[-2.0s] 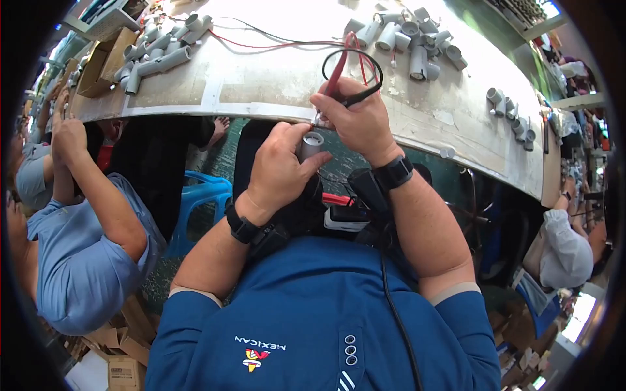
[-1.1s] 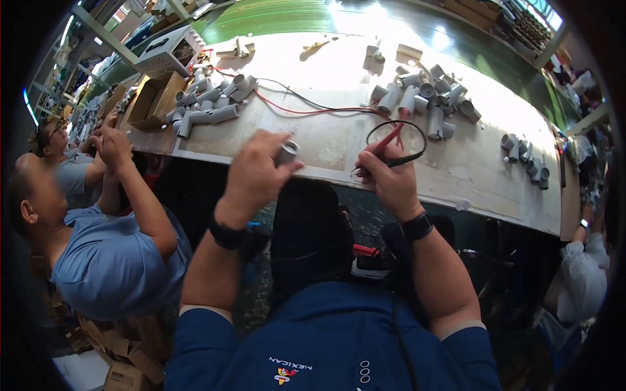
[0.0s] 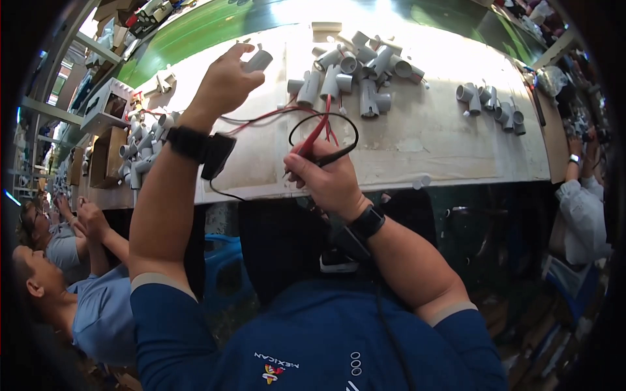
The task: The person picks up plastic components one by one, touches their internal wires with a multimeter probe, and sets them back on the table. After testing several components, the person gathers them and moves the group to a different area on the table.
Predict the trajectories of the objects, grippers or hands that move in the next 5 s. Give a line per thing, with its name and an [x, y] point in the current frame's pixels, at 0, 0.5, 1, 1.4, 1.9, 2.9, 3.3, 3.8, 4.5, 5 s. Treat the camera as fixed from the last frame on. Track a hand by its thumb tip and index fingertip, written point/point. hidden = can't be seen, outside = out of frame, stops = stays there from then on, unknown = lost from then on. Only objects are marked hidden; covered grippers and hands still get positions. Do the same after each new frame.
red and black multimeter probes: [308, 150] [295, 152] [292, 149] [291, 146] [291, 146] [296, 149] [296, 151] [307, 150] [295, 161] [282, 175]
gray plastic tube component: [257, 63] [269, 211] [275, 209] [277, 208] [279, 206] [283, 203] [237, 164] [193, 124] hidden hidden
gray plastic tube component: [327, 28] [327, 28] [327, 28] [327, 28] [327, 28] [327, 28] [327, 28] [327, 28] [327, 28] [333, 13]
left hand: [258, 68]/[252, 51] [268, 221]/[273, 189] [275, 220]/[280, 189] [277, 219]/[282, 189] stops
right hand: [286, 159]/[287, 159] [278, 165]/[280, 163] [277, 165]/[283, 162] [278, 161]/[284, 160] [278, 162]/[285, 160] [283, 162]/[289, 160] [283, 162]/[288, 159] [288, 158]/[292, 158] [280, 174]/[286, 174] [272, 184]/[281, 181]

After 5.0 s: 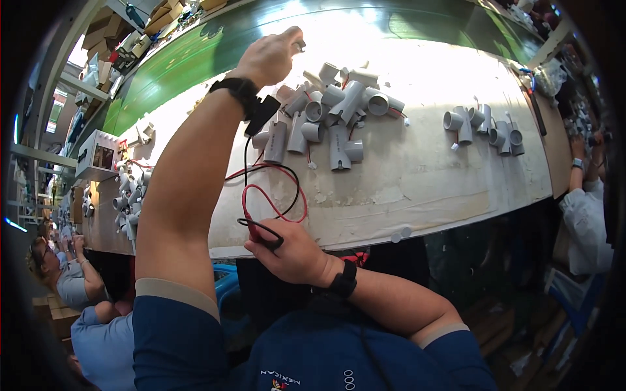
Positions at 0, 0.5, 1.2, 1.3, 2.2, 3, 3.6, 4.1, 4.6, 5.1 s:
red and black multimeter probes: [257, 235] [276, 201] [269, 209] [268, 208] [262, 207] [261, 206] [266, 208] [272, 210] [268, 214] [263, 215]
gray plastic tube component: [296, 44] [212, 251] [245, 270] [244, 269] [244, 263] [243, 259] [247, 261] [190, 170] [167, 140] [167, 140]
gray plastic tube component: [275, 142] [275, 142] [275, 142] [275, 142] [275, 142] [275, 142] [275, 142] [275, 142] [282, 144] [245, 166]
left hand: [287, 57]/[298, 36] [226, 250]/[202, 227] [264, 272]/[248, 261] [264, 271]/[247, 261] [261, 270]/[243, 254] [260, 268]/[242, 253] [262, 269]/[246, 253] [199, 177]/[187, 154] [293, 118]/[273, 103] [288, 147]/[279, 137]
right hand: [248, 245]/[256, 241] [258, 212]/[263, 211] [255, 219]/[260, 215] [254, 217]/[259, 215] [250, 221]/[260, 217] [250, 221]/[258, 216] [254, 219]/[261, 215] [260, 219]/[265, 216] [254, 226]/[260, 222] [252, 226]/[259, 224]

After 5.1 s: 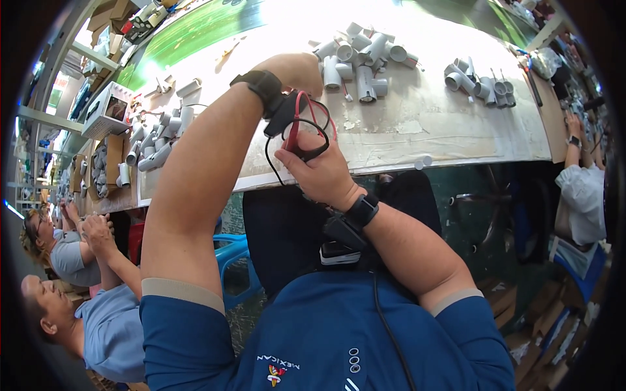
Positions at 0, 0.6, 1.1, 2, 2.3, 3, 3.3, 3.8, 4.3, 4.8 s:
red and black multimeter probes: [291, 143] [302, 133] [302, 135] [295, 145] [293, 146] [294, 147] [294, 147] [296, 150] [298, 153] [309, 143]
gray plastic tube component: [278, 94] [231, 114] [246, 198] [275, 208] [276, 206] [281, 209] [287, 212] [289, 212] [292, 210] [283, 214]
left hand: [311, 92]/[301, 85] [232, 127]/[238, 87] [243, 196]/[235, 182] [265, 203]/[276, 211] [267, 203]/[276, 210] [278, 204]/[280, 205] [288, 205]/[290, 195] [293, 206]/[294, 197] [298, 205]/[298, 197] [292, 212]/[280, 196]

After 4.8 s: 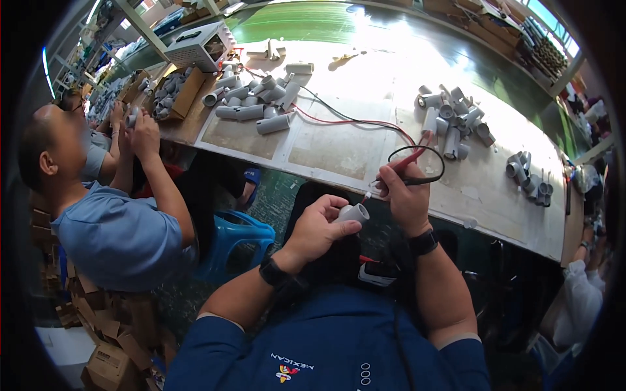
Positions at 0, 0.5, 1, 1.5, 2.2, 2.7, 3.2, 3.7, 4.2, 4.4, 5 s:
red and black multimeter probes: [397, 169] [387, 171] [390, 170] [393, 168] [387, 160] [376, 162] [374, 161] [372, 160] [372, 159] [373, 160] [376, 163]
gray plastic tube component: [351, 217] [314, 78] stops
gray plastic tube component: [431, 121] [431, 121] [437, 96] [382, 122] [345, 211] stops
left hand: [358, 219]/[348, 202] [321, 85]/[315, 64] [423, 98]/[428, 88] [368, 140]/[378, 109] [346, 224]/[355, 193] [346, 222]/[356, 191] [346, 221]/[356, 191] [346, 221]/[355, 190] [347, 219]/[349, 184] [347, 222]/[349, 187] [348, 223]/[352, 190]

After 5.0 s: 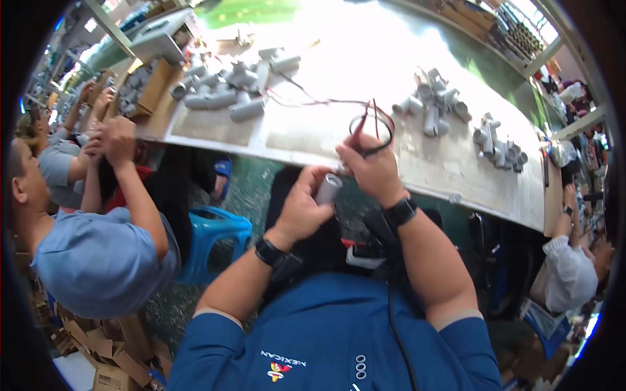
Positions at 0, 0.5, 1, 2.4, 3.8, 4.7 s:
red and black multimeter probes: [355, 143] [366, 142] [370, 158] [377, 139] [367, 140] [368, 141]
gray plastic tube component: [328, 190] [324, 184] hidden [282, 79] stops
gray plastic tube component: [407, 107] [407, 107] [407, 107] [332, 158] stops
left hand: [331, 205]/[332, 172] [320, 194]/[328, 163] [342, 77]/[352, 56] [337, 162]/[327, 137] stops
right hand: [340, 150]/[344, 151] [349, 145]/[351, 147] [360, 163]/[368, 163] [363, 140]/[363, 143] [353, 145]/[357, 146] [354, 145]/[358, 147]

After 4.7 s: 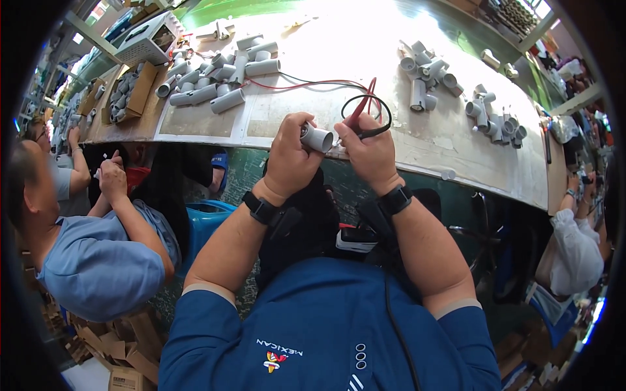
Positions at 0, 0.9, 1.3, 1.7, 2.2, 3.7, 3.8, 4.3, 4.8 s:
red and black multimeter probes: [353, 121] [388, 134] [388, 136] [414, 146] [432, 153] [422, 156] [426, 152] [410, 145] [364, 119]
gray plastic tube component: [316, 138] [228, 27] hidden hidden hidden hidden hidden hidden hidden
gray plastic tube component: [491, 60] [491, 60] [491, 60] [491, 60] [462, 37] [387, 101] stops
gray plastic tube component: [510, 70] [510, 70] [510, 70] [510, 70] [510, 70] [475, 37] [488, 38] [362, 151] [334, 160]
left hand: [320, 144]/[311, 118] [214, 36]/[214, 19] [399, 64]/[404, 49] [416, 49]/[415, 36] [433, 38]/[440, 34] [435, 39]/[430, 30] [435, 33]/[433, 24] [335, 171]/[336, 143] [319, 169]/[337, 152]
right hand: [338, 126]/[343, 129] [374, 147]/[379, 146] [376, 147]/[382, 146] [407, 156]/[411, 158] [431, 166]/[431, 165] [428, 174]/[427, 165] [430, 172]/[429, 164] [398, 158]/[398, 160] [350, 124]/[352, 125]

